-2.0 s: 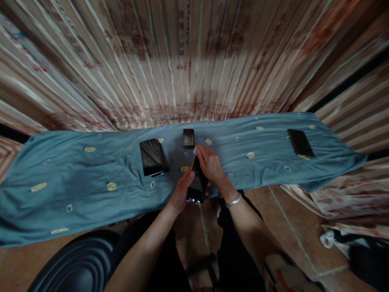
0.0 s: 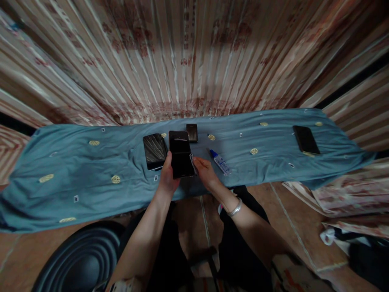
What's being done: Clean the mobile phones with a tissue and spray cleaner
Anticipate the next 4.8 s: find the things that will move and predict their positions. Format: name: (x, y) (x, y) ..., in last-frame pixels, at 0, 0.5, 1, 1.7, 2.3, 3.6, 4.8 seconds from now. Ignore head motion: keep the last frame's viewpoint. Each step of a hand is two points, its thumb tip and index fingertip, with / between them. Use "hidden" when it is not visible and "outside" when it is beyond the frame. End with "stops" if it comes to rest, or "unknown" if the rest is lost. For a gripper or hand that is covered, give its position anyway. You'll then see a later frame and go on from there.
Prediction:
black flip phone with rose-gold frame: (181, 154) (176, 153) (176, 155) (178, 156) (178, 155) (185, 155) (195, 167)
crumpled white tissue: (193, 164) (191, 172) (190, 166) (185, 171) (184, 171) (177, 165) (201, 146)
left hand: (171, 152)/(182, 149) (162, 149)/(177, 142) (164, 151)/(177, 144) (169, 152)/(184, 147) (167, 152)/(179, 144) (170, 155)/(188, 150) (187, 161)/(196, 153)
right hand: (190, 156)/(189, 166) (190, 165)/(184, 174) (193, 168)/(185, 158) (187, 174)/(180, 165) (187, 174)/(178, 166) (183, 179)/(172, 165) (202, 148)/(197, 140)

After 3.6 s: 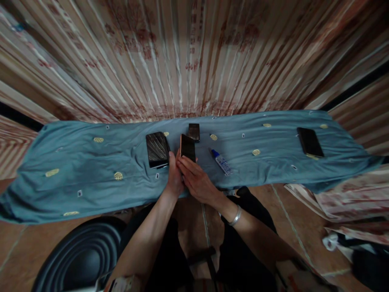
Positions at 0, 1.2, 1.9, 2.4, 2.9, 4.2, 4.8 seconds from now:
black flip phone with rose-gold frame: (187, 154) (197, 166) (196, 161) (184, 154) (178, 151) (189, 156) (192, 157)
crumpled white tissue: (179, 163) (203, 146) (207, 151) (196, 164) (192, 180) (188, 161) (187, 157)
left hand: (172, 153)/(189, 149) (189, 159)/(198, 152) (190, 156)/(192, 148) (177, 150)/(181, 142) (170, 146)/(176, 140) (176, 150)/(189, 149) (180, 153)/(191, 153)
right hand: (184, 177)/(173, 163) (204, 147)/(199, 140) (203, 144)/(202, 147) (191, 158)/(189, 162) (189, 171)/(185, 179) (193, 170)/(181, 159) (192, 171)/(181, 157)

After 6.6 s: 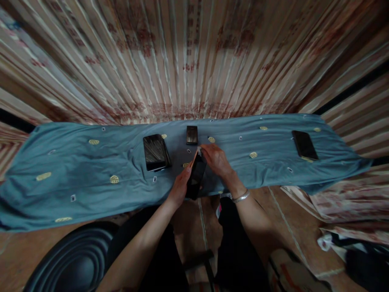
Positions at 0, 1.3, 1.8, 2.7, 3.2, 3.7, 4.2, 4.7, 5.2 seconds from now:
black flip phone with rose-gold frame: (196, 174) (188, 168) (188, 165) (181, 158) (179, 157) (181, 157) (185, 160) (184, 159) (180, 157)
crumpled white tissue: (199, 152) (203, 153) (201, 152) (192, 162) (191, 164) (186, 165) (180, 165) (184, 163) (178, 165)
left hand: (192, 165)/(197, 160) (182, 161)/(188, 155) (182, 160)/(185, 152) (173, 155)/(179, 146) (171, 154)/(178, 145) (170, 153)/(179, 147) (175, 154)/(186, 152) (171, 152)/(187, 147) (168, 152)/(182, 147)
right hand: (201, 150)/(197, 148) (202, 147)/(199, 149) (198, 146)/(197, 146) (188, 160)/(189, 154) (188, 168)/(186, 155) (191, 167)/(182, 160) (185, 166)/(176, 159) (189, 165)/(180, 158) (182, 175)/(170, 166)

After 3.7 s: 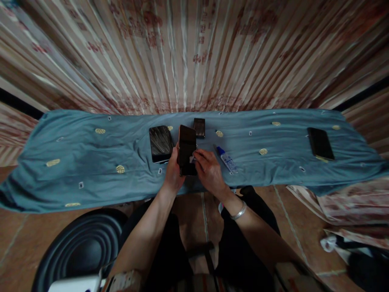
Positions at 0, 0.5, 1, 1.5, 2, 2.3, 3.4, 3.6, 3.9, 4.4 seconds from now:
black flip phone with rose-gold frame: (187, 150) (192, 153) (190, 152) (187, 150) (182, 148) (180, 148) (191, 153) (194, 155) (196, 160) (199, 164)
crumpled white tissue: (193, 158) (187, 158) (190, 156) (184, 157) (180, 165) (185, 165) (184, 159) (188, 149) (192, 143) (196, 141)
left hand: (177, 145)/(186, 139) (182, 147)/(193, 144) (178, 144)/(194, 140) (174, 144)/(189, 139) (166, 142)/(182, 135) (164, 144)/(178, 137) (178, 144)/(192, 146) (182, 149)/(195, 149) (190, 153)/(195, 148) (198, 157)/(200, 149)
right hand: (197, 160)/(188, 153) (192, 159)/(182, 152) (196, 159)/(186, 150) (188, 169)/(177, 159) (183, 176)/(173, 169) (188, 174)/(178, 166) (191, 172)/(179, 159) (193, 166)/(181, 154) (193, 158)/(185, 147) (198, 149)/(191, 138)

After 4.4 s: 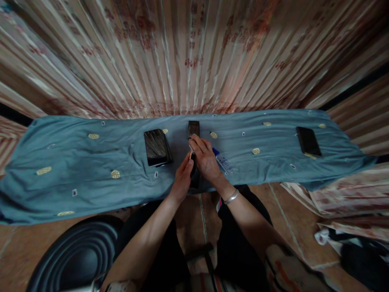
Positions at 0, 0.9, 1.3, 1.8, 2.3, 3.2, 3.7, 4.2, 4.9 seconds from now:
black flip phone with rose-gold frame: (194, 166) (193, 160) (189, 157) (180, 153) (174, 152) (197, 165) (197, 164) (187, 168) (182, 166)
crumpled white tissue: (191, 144) (204, 144) (200, 151) (192, 164) (188, 177) (213, 149) (210, 147) (200, 160) (193, 166)
left hand: (193, 159)/(195, 151) (188, 155)/(189, 146) (184, 153)/(187, 144) (173, 149)/(175, 140) (165, 148)/(168, 139) (187, 159)/(195, 153) (187, 159)/(202, 159) (176, 156)/(189, 152) (169, 155)/(184, 150)
right hand: (193, 151)/(186, 141) (203, 145)/(198, 141) (199, 150)/(197, 154) (191, 163)/(193, 169) (186, 175)/(189, 180) (209, 143)/(208, 145) (209, 144)/(205, 141) (199, 160)/(195, 154) (194, 167)/(186, 162)

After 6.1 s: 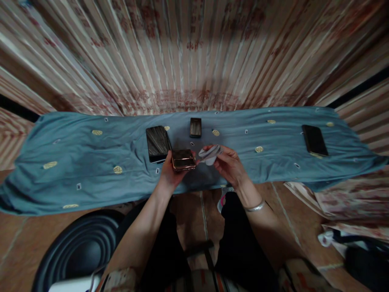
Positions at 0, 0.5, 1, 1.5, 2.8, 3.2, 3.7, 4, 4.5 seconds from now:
black flip phone with rose-gold frame: (184, 160) (195, 168) (197, 171) (197, 164) (188, 159) (189, 159) (196, 162) (202, 167) (199, 160)
crumpled white tissue: (209, 155) (202, 156) (197, 158) (205, 151) (196, 163) (187, 163) (193, 154) (198, 150) (214, 143)
left hand: (170, 151)/(184, 147) (185, 151)/(199, 152) (187, 150)/(194, 151) (192, 151)/(199, 149) (179, 147)/(187, 148) (180, 150)/(191, 152) (189, 148)/(198, 150) (197, 153)/(204, 152) (187, 146)/(200, 149)
right hand: (216, 152)/(210, 147) (204, 153)/(196, 151) (201, 158)/(190, 154) (207, 153)/(198, 147) (199, 165)/(191, 157) (192, 168)/(182, 160) (197, 159)/(190, 149) (199, 153)/(194, 145) (217, 139)/(210, 140)

